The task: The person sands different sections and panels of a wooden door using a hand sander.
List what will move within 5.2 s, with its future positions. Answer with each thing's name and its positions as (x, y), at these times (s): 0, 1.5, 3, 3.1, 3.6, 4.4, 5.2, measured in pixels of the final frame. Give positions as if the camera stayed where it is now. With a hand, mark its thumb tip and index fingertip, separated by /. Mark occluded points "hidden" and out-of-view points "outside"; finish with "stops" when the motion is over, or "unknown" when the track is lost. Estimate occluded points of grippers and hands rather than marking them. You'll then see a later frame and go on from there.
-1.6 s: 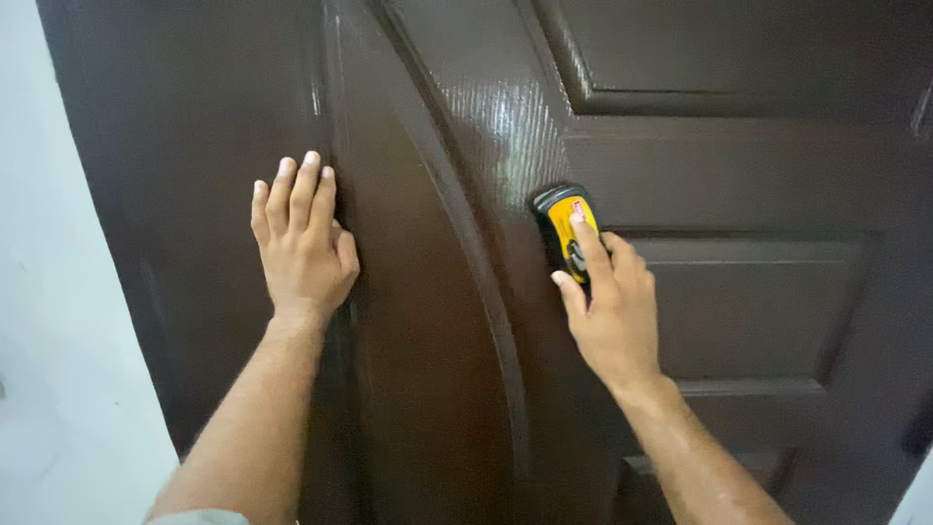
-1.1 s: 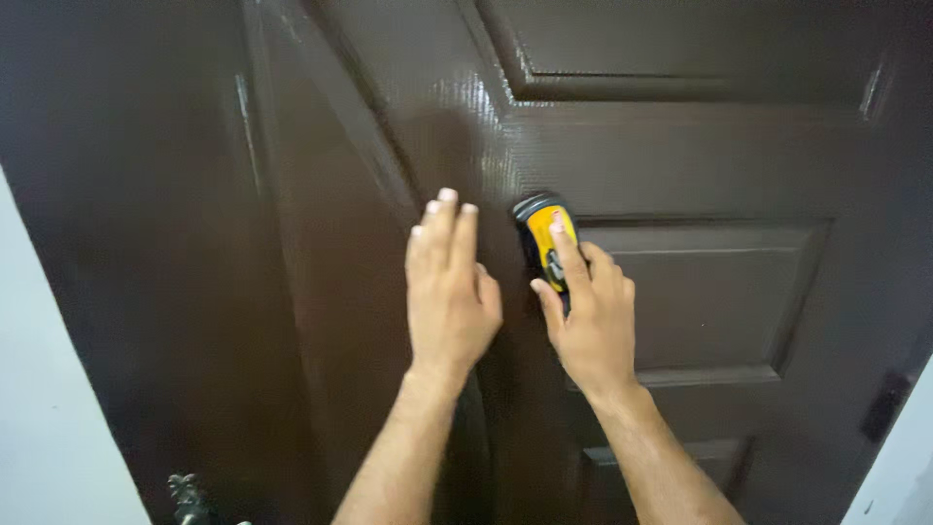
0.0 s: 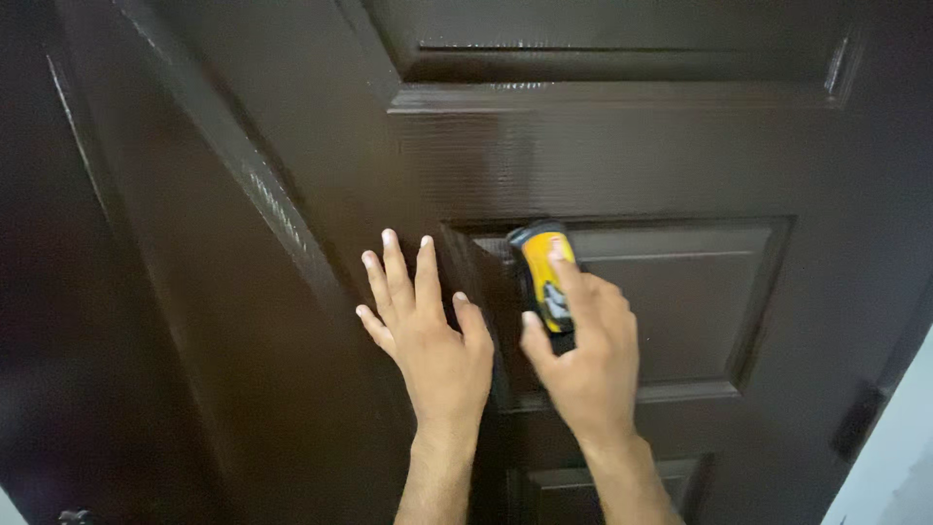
yellow and black hand sander sponge: (548, 283) (668, 286) (717, 296) (717, 285) (722, 301) (734, 298) (745, 292)
left hand: (459, 300)/(425, 243) (544, 309)/(507, 250) (619, 309)/(603, 247) (622, 301)/(604, 244) (607, 300)/(596, 244) (609, 314)/(592, 253) (610, 318)/(594, 255)
right hand: (525, 325)/(553, 258) (623, 326)/(674, 265) (677, 326)/(731, 280) (676, 316)/(736, 266) (676, 338)/(728, 285) (693, 331)/(745, 283) (700, 323)/(759, 276)

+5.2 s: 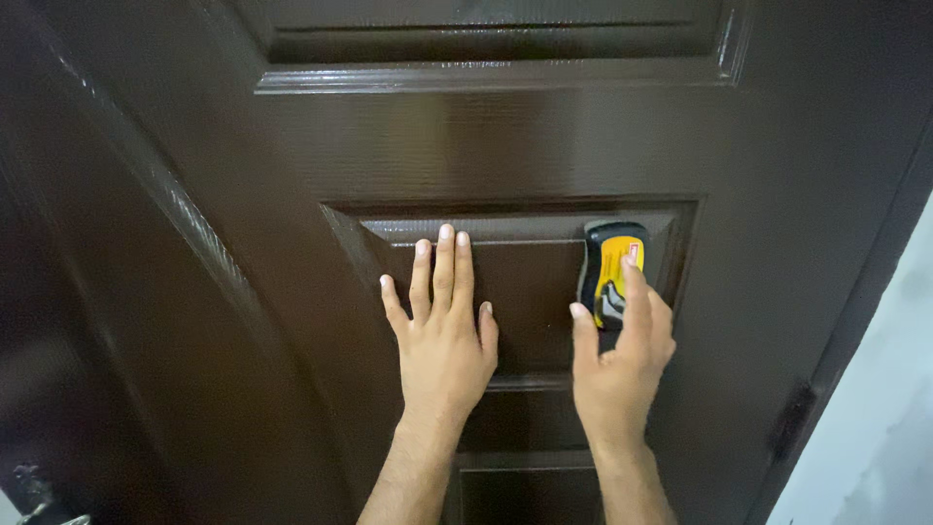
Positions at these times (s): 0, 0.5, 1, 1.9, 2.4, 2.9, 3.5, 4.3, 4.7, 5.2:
yellow and black hand sander sponge: (614, 281) (608, 307) (576, 274) (623, 273) (616, 290) (629, 288) (644, 276) (676, 277) (565, 270) (594, 269)
left hand: (484, 305)/(459, 240) (485, 308)/(460, 242) (485, 312)/(460, 242) (485, 315)/(460, 241) (489, 312)/(460, 242) (497, 313)/(463, 247) (538, 320)/(519, 247) (517, 318)/(509, 255) (501, 322)/(483, 257) (461, 315)/(439, 255)
right hand: (574, 313)/(624, 266) (575, 341)/(615, 289) (549, 312)/(590, 247) (587, 305)/(637, 254) (586, 327)/(622, 268) (604, 325)/(640, 265) (619, 315)/(659, 256) (630, 306)/(688, 248) (540, 313)/(579, 250) (550, 297)/(616, 241)

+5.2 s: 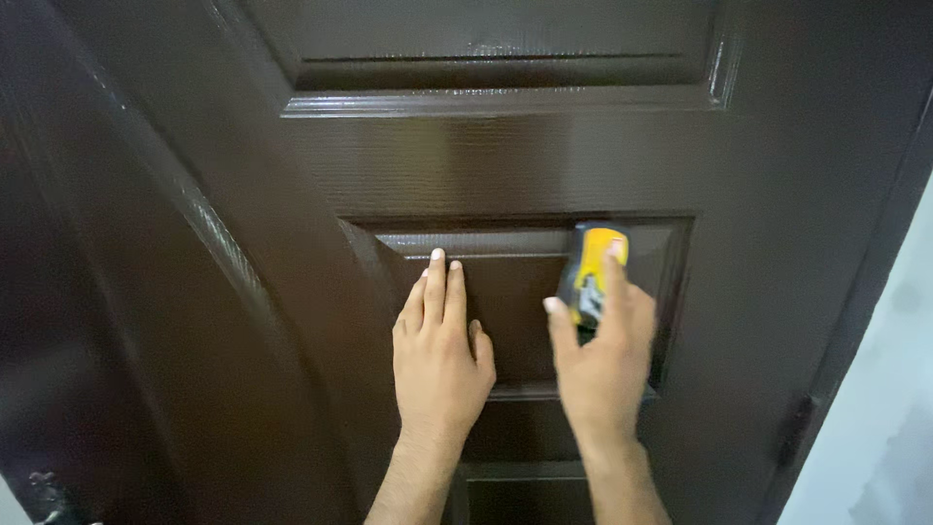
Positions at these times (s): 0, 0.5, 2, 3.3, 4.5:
yellow and black hand sander sponge: (595, 279) (588, 289) (473, 292) (418, 289) (379, 316)
left hand: (469, 323)/(449, 265) (463, 321)/(443, 266) (384, 320)/(373, 270) (325, 325)/(330, 284) (329, 335)/(338, 296)
right hand: (554, 306)/(616, 252) (544, 323)/(594, 260) (446, 328)/(483, 266) (394, 328)/(418, 266) (374, 358)/(380, 304)

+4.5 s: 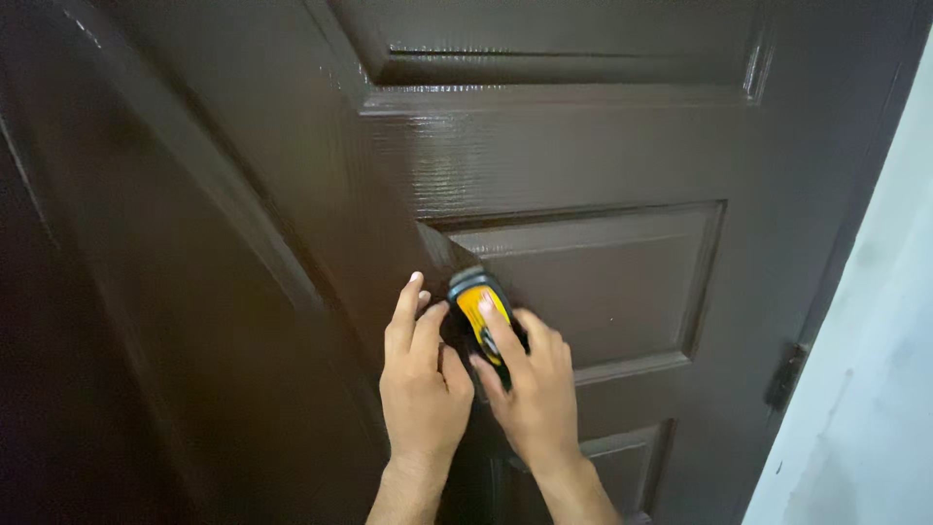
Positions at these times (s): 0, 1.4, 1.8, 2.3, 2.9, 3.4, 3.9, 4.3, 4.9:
yellow and black hand sander sponge: (483, 318) (532, 316) (599, 328) (581, 332) (624, 311) (682, 317) (689, 328) (704, 291) (725, 275)
left hand: (437, 344)/(440, 302) (500, 360)/(491, 304) (545, 356)/(532, 303) (553, 349)/(532, 294) (599, 355)/(573, 299) (624, 368)/(612, 301) (645, 357)/(622, 298) (648, 359)/(625, 298) (658, 356)/(647, 295)
right hand: (477, 362)/(490, 306) (519, 357)/(552, 306) (572, 361)/(611, 320) (570, 372)/(595, 323) (612, 348)/(645, 296) (654, 347)/(697, 304) (667, 363)/(703, 316) (680, 321)/(729, 276) (699, 303)/(742, 262)

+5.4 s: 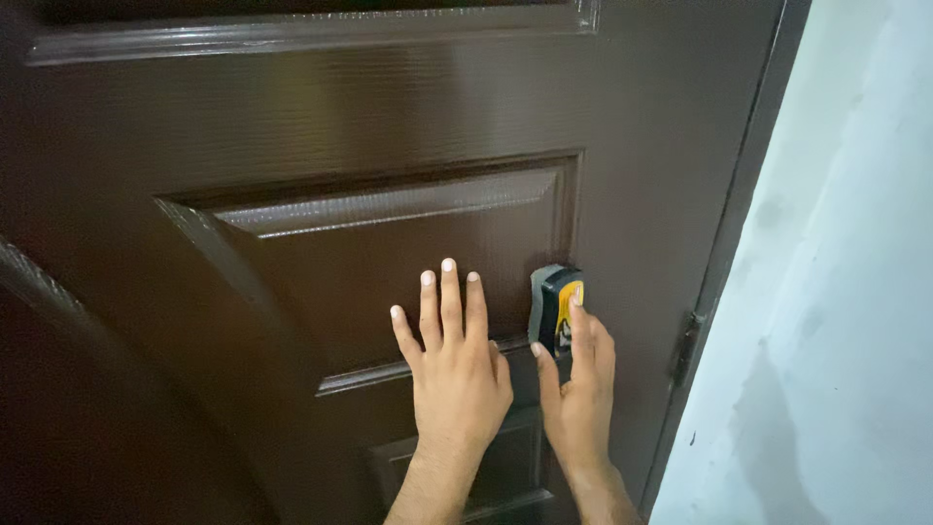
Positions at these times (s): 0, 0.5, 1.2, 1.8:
yellow and black hand sander sponge: (557, 312) (562, 254) (527, 334) (514, 334)
left hand: (488, 348)/(469, 278) (480, 369)/(466, 293) (463, 370)/(448, 309) (446, 395)/(425, 328)
right hand: (538, 344)/(576, 297) (535, 288)/(581, 234) (489, 353)/(588, 305) (479, 358)/(570, 308)

